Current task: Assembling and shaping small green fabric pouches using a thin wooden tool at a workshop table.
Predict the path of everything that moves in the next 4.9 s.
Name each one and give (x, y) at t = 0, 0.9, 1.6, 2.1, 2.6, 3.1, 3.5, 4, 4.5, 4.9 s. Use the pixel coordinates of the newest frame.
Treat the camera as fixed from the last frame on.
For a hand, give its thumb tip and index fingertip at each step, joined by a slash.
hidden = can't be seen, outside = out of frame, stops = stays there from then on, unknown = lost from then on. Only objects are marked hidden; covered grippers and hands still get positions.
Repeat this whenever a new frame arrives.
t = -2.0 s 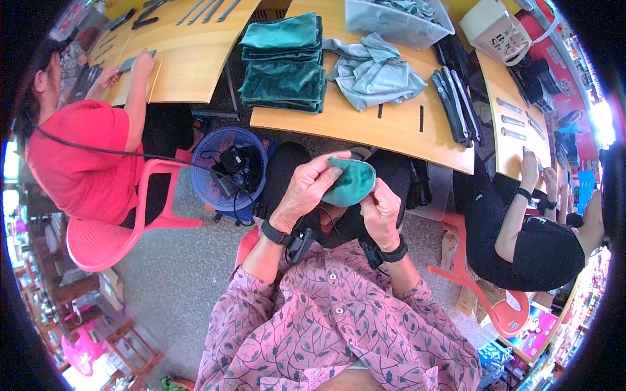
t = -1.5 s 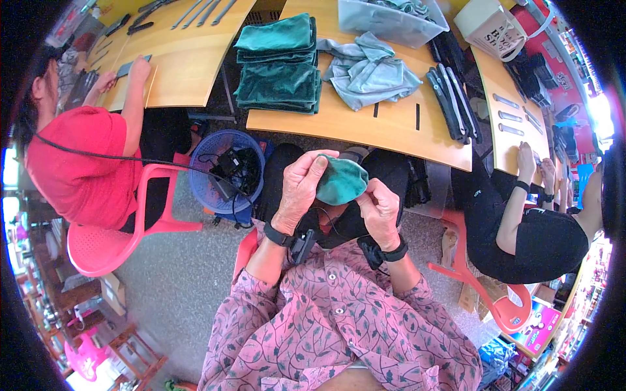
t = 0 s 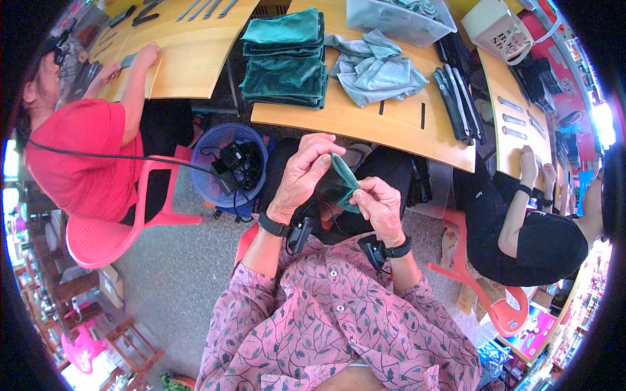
green velvet pouch: (345, 181) (340, 176) (340, 175) (339, 175) (340, 175) (339, 172) (343, 174) (335, 175) (307, 142) (320, 157)
thin wooden stick: hidden hidden (359, 186) (356, 185) (356, 183) (357, 181) (359, 184) (355, 181) (370, 148) (386, 121)
left hand: (333, 156)/(340, 150) (332, 150)/(334, 157) (331, 149)/(339, 152) (332, 152)/(339, 157) (332, 150)/(340, 153) (326, 148)/(338, 152) (332, 152)/(343, 157) (328, 145)/(330, 147) (301, 124)/(307, 131) (312, 134)/(313, 138)
right hand: (356, 192)/(355, 189) (357, 188)/(354, 186) (356, 192)/(354, 179) (356, 189)/(351, 183) (356, 188)/(353, 180) (356, 188)/(354, 179) (357, 189)/(355, 181) (354, 186)/(353, 187) (377, 167)/(378, 163) (399, 138)/(399, 131)

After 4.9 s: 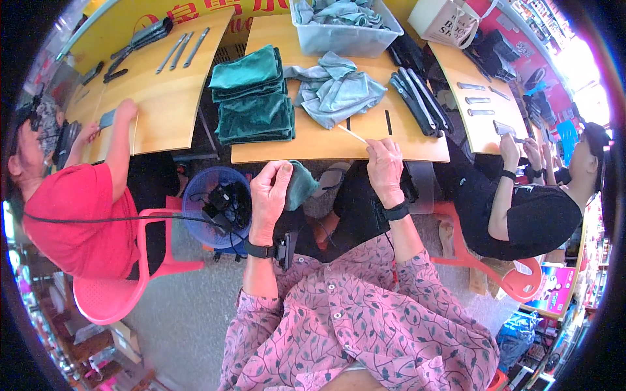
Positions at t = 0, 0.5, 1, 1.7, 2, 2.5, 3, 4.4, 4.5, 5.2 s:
green velvet pouch: (300, 184) (299, 184) (322, 189) (316, 197) (305, 186) (291, 167) (259, 121) (252, 116) stops
thin wooden stick: (355, 136) (383, 124) (365, 126) stops
pale grey-green inside-out pouch: hidden hidden hidden hidden hidden hidden hidden (340, 55) (341, 52) (322, 145)
left hand: (289, 164)/(291, 167) (291, 167)/(296, 172) (324, 181)/(321, 177) (278, 161)/(290, 164) (286, 160)/(288, 165) (245, 143)/(248, 167) (217, 103)/(222, 124) (308, 156)/(298, 148) (309, 159)/(300, 151) (306, 130)/(308, 122)
right hand: (371, 149)/(369, 143) (380, 137)/(386, 139) (364, 147)/(370, 129) (320, 183)/(322, 189) (317, 186)/(317, 183) (326, 157)/(322, 164) (293, 109)/(296, 120) (349, 70)/(349, 63) (350, 68)/(350, 61) (347, 137)/(343, 125)

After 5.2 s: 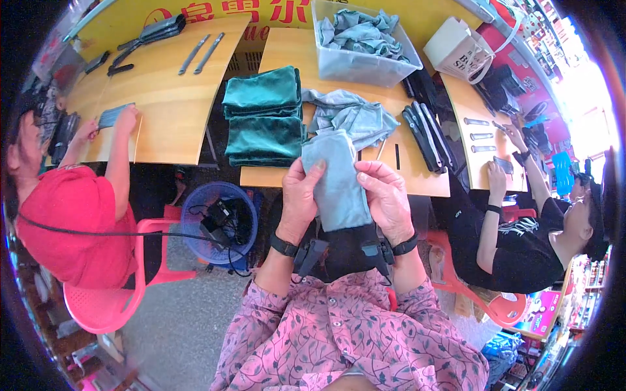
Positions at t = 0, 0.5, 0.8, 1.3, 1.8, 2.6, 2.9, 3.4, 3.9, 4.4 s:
pale grey-green inside-out pouch: (335, 179) (325, 189) (341, 191) (356, 186) (347, 191) (343, 203) (344, 205) (350, 193) (349, 203) (346, 203)
left hand: (321, 162)/(322, 152) (308, 162)/(314, 161) (314, 166)/(311, 164) (355, 202)/(354, 189) (346, 205)/(349, 188) (340, 201)/(346, 200) (340, 201)/(345, 196) (345, 206)/(347, 200) (347, 210)/(350, 209) (348, 216)/(349, 212)
right hand: (362, 174)/(359, 163) (349, 189)/(344, 182) (359, 188)/(355, 187) (367, 189)/(360, 187) (358, 194)/(354, 187) (347, 208)/(349, 195) (348, 206)/(351, 195) (355, 204)/(358, 199) (357, 206)/(360, 200) (354, 210)/(358, 200)

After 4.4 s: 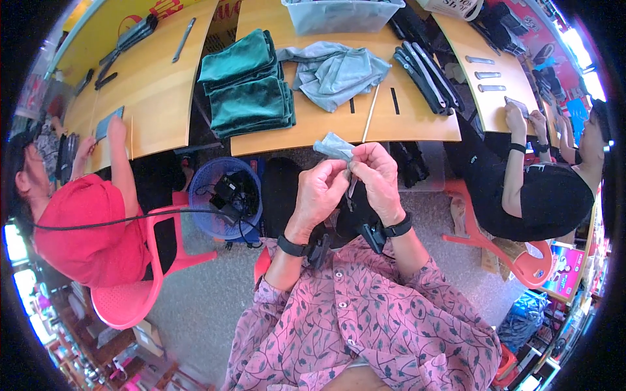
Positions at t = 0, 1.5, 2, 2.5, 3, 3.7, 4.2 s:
pale grey-green inside-out pouch: (342, 156) (333, 160) (335, 163) (341, 176) (335, 166) (329, 157) (335, 158)
left hand: (346, 171)/(347, 166) (338, 167)/(339, 164) (340, 168)/(340, 168) (335, 170)/(339, 167) (341, 167)/(333, 171) (328, 165)/(323, 160) (340, 170)/(331, 168)
right hand: (353, 163)/(356, 152) (348, 167)/(353, 167) (347, 167)/(347, 170) (349, 165)/(347, 170) (345, 165)/(349, 168) (333, 175)/(337, 174) (343, 164)/(349, 166)

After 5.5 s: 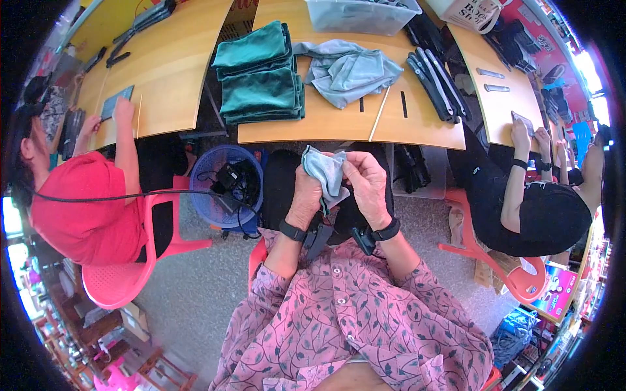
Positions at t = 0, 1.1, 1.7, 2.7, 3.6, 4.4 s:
pale grey-green inside-out pouch: (327, 173) (336, 158) (340, 165) (338, 165) (339, 160) (346, 172)
left hand: (332, 165)/(331, 155) (341, 167)/(339, 164) (344, 170)/(345, 166) (336, 159)/(343, 143) (345, 165)/(351, 160) (356, 179)/(353, 145)
right hand: (346, 162)/(344, 157) (350, 159)/(353, 161) (352, 156)/(353, 158) (357, 163)/(360, 158) (354, 168)/(359, 162) (355, 172)/(358, 169)

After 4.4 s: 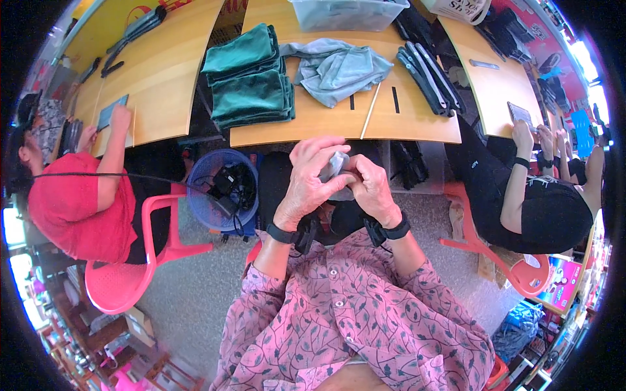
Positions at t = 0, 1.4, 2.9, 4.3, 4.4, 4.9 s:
pale grey-green inside-out pouch: (337, 172) (342, 180) (343, 145) (329, 147) (329, 147) (320, 153)
left hand: (347, 179)/(342, 144) (346, 178)/(335, 167) (334, 155)/(337, 153) (329, 159)/(322, 163) (328, 157)/(321, 164) (310, 157)/(306, 154)
right hand: (346, 172)/(349, 168) (347, 164)/(343, 159) (342, 166)/(343, 155) (340, 161)/(338, 158) (340, 160)/(338, 158) (330, 166)/(329, 163)

